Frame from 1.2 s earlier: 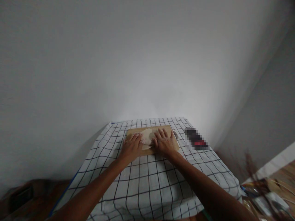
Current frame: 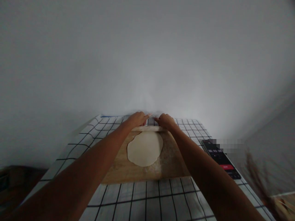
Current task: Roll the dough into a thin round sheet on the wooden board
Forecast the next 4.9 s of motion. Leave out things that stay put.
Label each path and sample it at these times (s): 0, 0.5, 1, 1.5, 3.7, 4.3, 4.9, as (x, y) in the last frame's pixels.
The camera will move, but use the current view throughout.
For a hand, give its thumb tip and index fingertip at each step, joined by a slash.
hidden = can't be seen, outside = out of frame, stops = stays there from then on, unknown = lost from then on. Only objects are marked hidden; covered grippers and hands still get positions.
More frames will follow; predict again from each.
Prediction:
wooden rolling pin: (150, 129) (149, 129) (150, 138) (143, 165) (146, 132) (144, 142) (144, 167)
left hand: (151, 115)/(145, 125) (149, 114)/(144, 123) (143, 127)/(142, 124) (134, 156)/(140, 144) (139, 120)/(135, 123) (134, 137)/(135, 132) (118, 176)/(127, 161)
right hand: (154, 118)/(160, 120) (157, 120)/(160, 121) (160, 134)/(159, 134) (159, 167)/(158, 153) (154, 120)/(157, 123) (155, 142)/(153, 136) (157, 166)/(161, 158)

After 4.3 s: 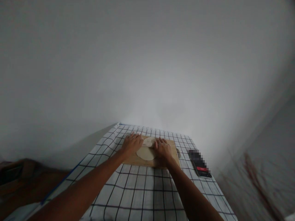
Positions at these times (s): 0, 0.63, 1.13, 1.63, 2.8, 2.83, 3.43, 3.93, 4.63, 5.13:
wooden rolling pin: (148, 145) (147, 158) (176, 132) hidden (180, 133) (180, 133) (179, 133) (178, 133) (155, 158) (154, 153)
round sheet of dough: (147, 150) (147, 150) (150, 149) (155, 152) (158, 153) (157, 151) (154, 153) (154, 152) (154, 150) (154, 150)
left hand: (141, 140)/(142, 137) (133, 157)/(137, 152) (147, 165)/(148, 148) (152, 163)/(153, 154) (167, 147)/(168, 139) (167, 149)/(167, 142) (165, 143)/(162, 143) (158, 146)/(159, 140) (143, 151)/(147, 143) (149, 151)/(150, 142)
right hand: (155, 144)/(154, 141) (155, 160)/(158, 156) (178, 141)/(174, 145) unknown

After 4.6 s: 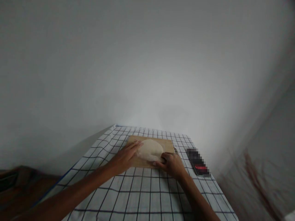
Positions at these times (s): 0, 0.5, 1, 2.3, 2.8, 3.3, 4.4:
wooden rolling pin: (151, 158) (151, 153) (154, 144) (153, 144) (151, 154) (148, 166) (152, 146)
left hand: (139, 152)/(143, 144) (146, 151)/(147, 143) unknown
right hand: (155, 162)/(163, 163) (161, 148)/(161, 149) (159, 134)/(162, 139) (161, 140)/(161, 139) unknown

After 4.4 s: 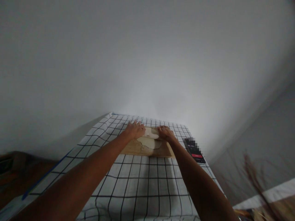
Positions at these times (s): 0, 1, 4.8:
wooden rolling pin: (150, 135) (149, 143) (149, 145)
left hand: (144, 130)/(145, 127) (141, 141)/(144, 139) (143, 147)/(145, 144)

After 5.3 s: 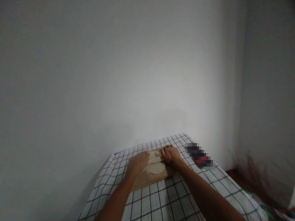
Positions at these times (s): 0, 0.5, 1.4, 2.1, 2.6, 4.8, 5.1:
wooden rolling pin: (155, 160) (154, 158) (155, 158) (155, 157) (153, 157) (158, 150) (157, 152)
right hand: (162, 150)/(164, 152) (160, 149)/(162, 151) (161, 149)/(162, 151) (161, 149)/(163, 151) (161, 149)/(163, 151) (166, 144)/(167, 147) (165, 147)/(165, 149)

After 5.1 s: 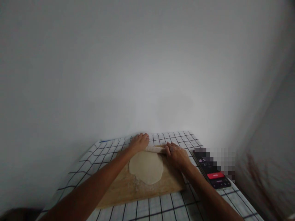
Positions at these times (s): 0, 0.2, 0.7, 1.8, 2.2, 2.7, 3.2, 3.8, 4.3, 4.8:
wooden rolling pin: (154, 150) (151, 153) (153, 152) (147, 166) (152, 156) (151, 157) (150, 169) (162, 132) (163, 134) (163, 135)
left hand: (148, 140)/(150, 139) (144, 148)/(147, 142) (146, 144)/(149, 139) (136, 186)/(141, 167) (144, 151)/(145, 144) (142, 156)/(145, 147) (123, 190)/(132, 171) (145, 157)/(146, 152) (150, 159)/(145, 155) unknown
right hand: (166, 147)/(165, 148) (163, 151)/(162, 152) (164, 149)/(163, 149) (161, 160)/(162, 155) (164, 152)/(162, 153) (164, 152)/(162, 153) (163, 166)/(161, 160) (172, 145)/(173, 143) stops

